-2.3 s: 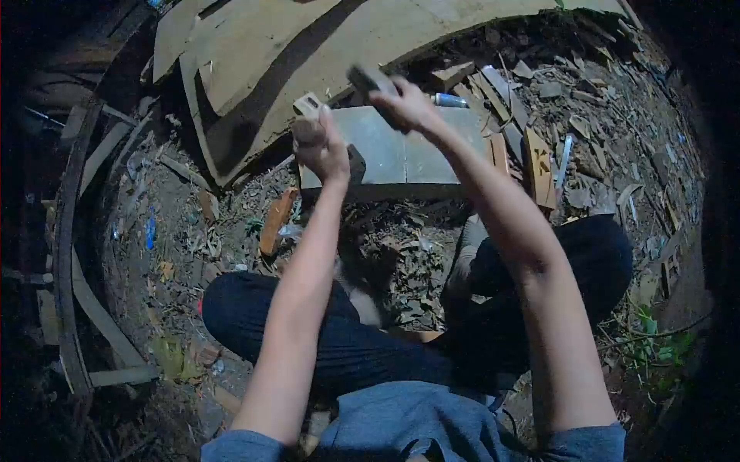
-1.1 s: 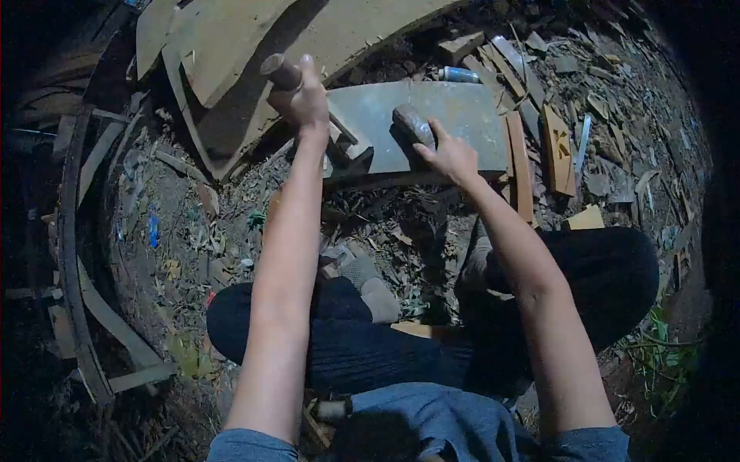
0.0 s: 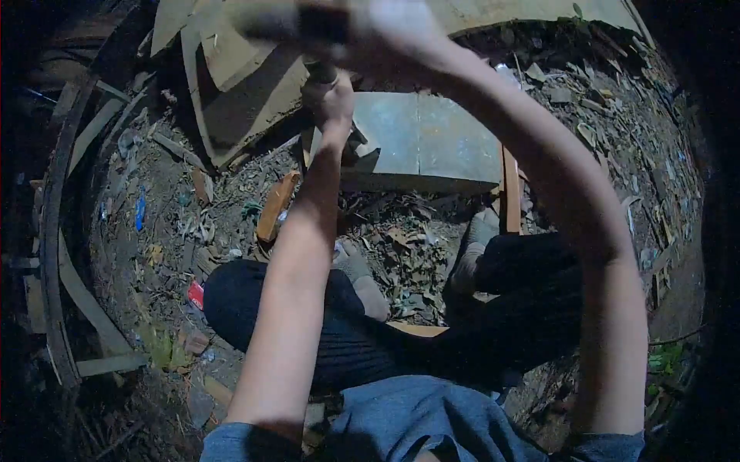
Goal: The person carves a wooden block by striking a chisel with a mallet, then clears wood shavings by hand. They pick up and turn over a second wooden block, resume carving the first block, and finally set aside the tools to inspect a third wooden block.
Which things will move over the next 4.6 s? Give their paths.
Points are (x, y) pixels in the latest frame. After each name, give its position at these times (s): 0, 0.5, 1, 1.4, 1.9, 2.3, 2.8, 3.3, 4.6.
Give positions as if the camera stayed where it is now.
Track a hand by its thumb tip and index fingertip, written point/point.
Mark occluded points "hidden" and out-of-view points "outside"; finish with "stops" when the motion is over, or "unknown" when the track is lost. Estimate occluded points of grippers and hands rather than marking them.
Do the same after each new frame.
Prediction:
wood-handled chisel: (327, 92) (326, 86) (321, 77) (307, 105) (343, 76) (353, 85) (354, 80) (383, 91) (302, 101)
dark wooden mallet block: (306, 23) (410, 122) (415, 140) (416, 140) (415, 141) (416, 140) (412, 15) outside (428, 127)
left hand: (341, 67)/(333, 78) (333, 54)/(331, 71) (325, 27)/(322, 53) (281, 49)/(287, 69) (363, 27)/(352, 54) (375, 44)/(363, 67) (372, 52)/(368, 68) (410, 71)/(399, 75) (290, 76)/(270, 83)
right hand: (321, 45)/(325, 2) (406, 131)/(419, 117) (421, 161)/(431, 132) (420, 161)/(431, 132) (419, 161)/(430, 131) (420, 161)/(430, 132) (405, 31)/(419, 9) (376, 6)/outside (427, 137)/(438, 125)

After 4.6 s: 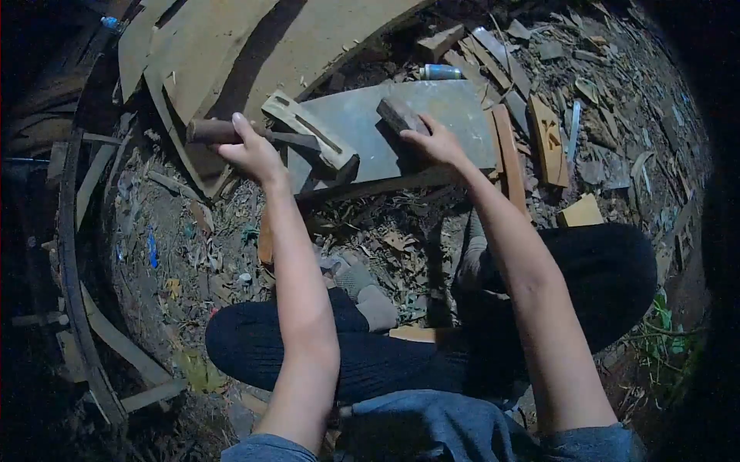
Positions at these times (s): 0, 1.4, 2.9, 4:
wood-handled chisel: (254, 134) (270, 125) (239, 123) (312, 106)
dark wooden mallet block: (404, 120) (404, 120) (391, 132) outside
left hand: (232, 115)/(219, 123) (268, 92)/(270, 108) (204, 93)/(210, 105) (319, 66)/(305, 71)
right hand: (402, 134)/(416, 114) (402, 135)/(418, 116) (389, 150)/(407, 123) (342, 0)/outside

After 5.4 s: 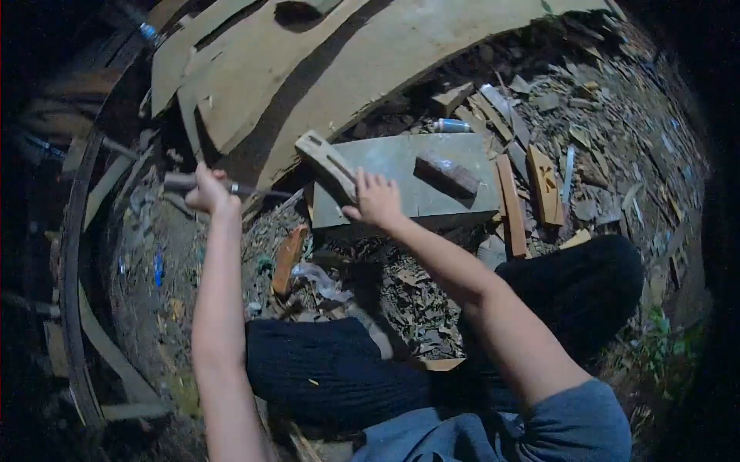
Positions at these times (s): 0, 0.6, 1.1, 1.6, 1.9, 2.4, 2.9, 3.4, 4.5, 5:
wood-handled chisel: (228, 187) (213, 197) (210, 195) (229, 156) (228, 108) (349, 182) (436, 128) (515, 135) (508, 132) (508, 132)
pale slotted wooden block: (334, 169) (366, 167) (378, 153) (380, 158) (380, 158) (380, 158) (380, 158) (380, 158) (354, 159) (353, 152)
yellow-orange carved wooden block: (546, 186) (546, 186) (546, 186) (546, 186) (546, 186) (546, 186) (546, 186) (546, 186) (540, 175) (485, 144)
left hand: (199, 160)/(203, 172) (183, 170)/(188, 181) (182, 169)/(187, 178) (194, 114)/(196, 127) (227, 62)/(220, 80) (334, 130)/(325, 145) (386, 110)/(399, 118) (418, 142)/(403, 116) (366, 175)/(342, 156) (389, 152)/(372, 129)
right hand: (350, 208)/(364, 167) (385, 175)/(370, 179) (390, 199)/(395, 166) (471, 120)/(449, 101) (550, 150)/(534, 119) (576, 210)/(572, 191) (536, 165)/(538, 153) (502, 177)/(505, 165) (538, 191)/(553, 173) (501, 174)/(504, 135)

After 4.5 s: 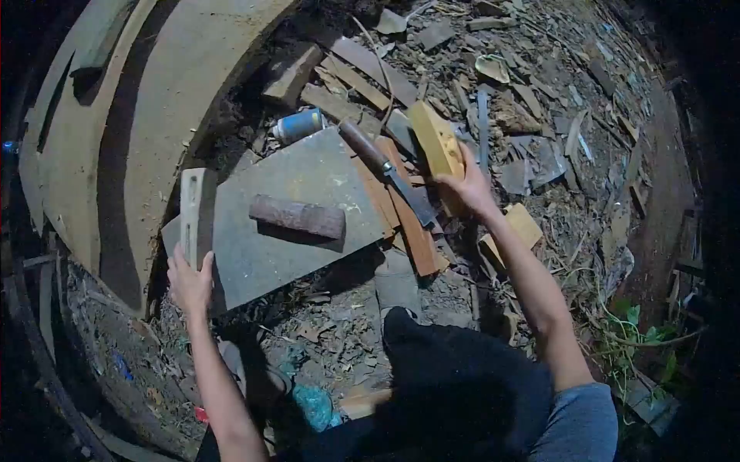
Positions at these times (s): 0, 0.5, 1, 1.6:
dark wooden mallet block: (297, 217) (297, 217) (297, 217) (309, 182)
pale slotted wooden block: (195, 231) (177, 251) (174, 261) (174, 261)
yellow-orange carved wooden block: (439, 152) (322, 181) (246, 247) (238, 277)
left hand: (209, 257)/(177, 245) (206, 242)/(177, 221) (194, 228)/(181, 222) (190, 252)/(206, 237)
right hand: (440, 179)/(460, 143) (358, 225)/(351, 151) (310, 219)/(302, 186) (313, 204)/(320, 167)

